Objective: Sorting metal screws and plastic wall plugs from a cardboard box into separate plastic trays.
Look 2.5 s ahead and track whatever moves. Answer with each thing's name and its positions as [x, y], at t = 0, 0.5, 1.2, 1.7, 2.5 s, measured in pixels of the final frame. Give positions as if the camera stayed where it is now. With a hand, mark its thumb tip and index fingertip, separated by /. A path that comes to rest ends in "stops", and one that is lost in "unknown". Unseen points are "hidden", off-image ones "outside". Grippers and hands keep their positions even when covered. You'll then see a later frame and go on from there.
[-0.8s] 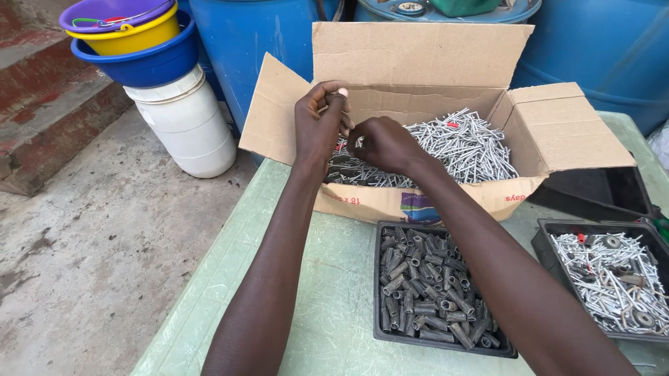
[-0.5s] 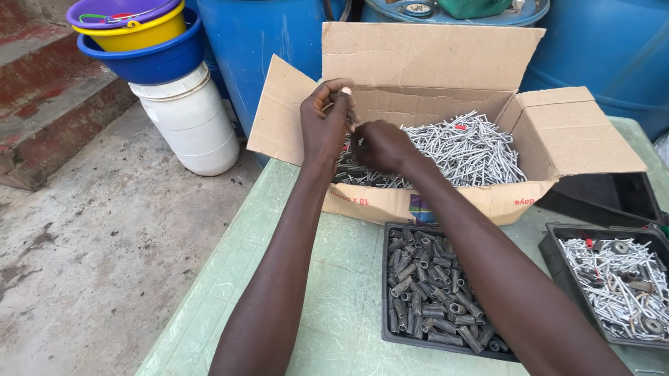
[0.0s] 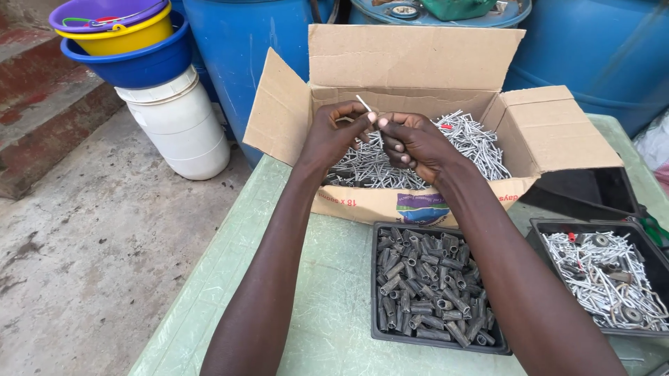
bent white metal nail: [366, 106] [364, 111] [346, 114] [367, 123] hidden
black plastic wall plug: hidden [369, 126] [372, 141] [408, 143] hidden
left hand: [374, 118]/[375, 111] [361, 101]/[364, 98] [331, 85]/[337, 79] [356, 93]/[358, 86] [367, 109]/[365, 91]
right hand: [377, 122]/[373, 128] [370, 124]/[367, 136] [377, 142]/[376, 154] [398, 108]/[394, 139] [417, 143]/[411, 143]

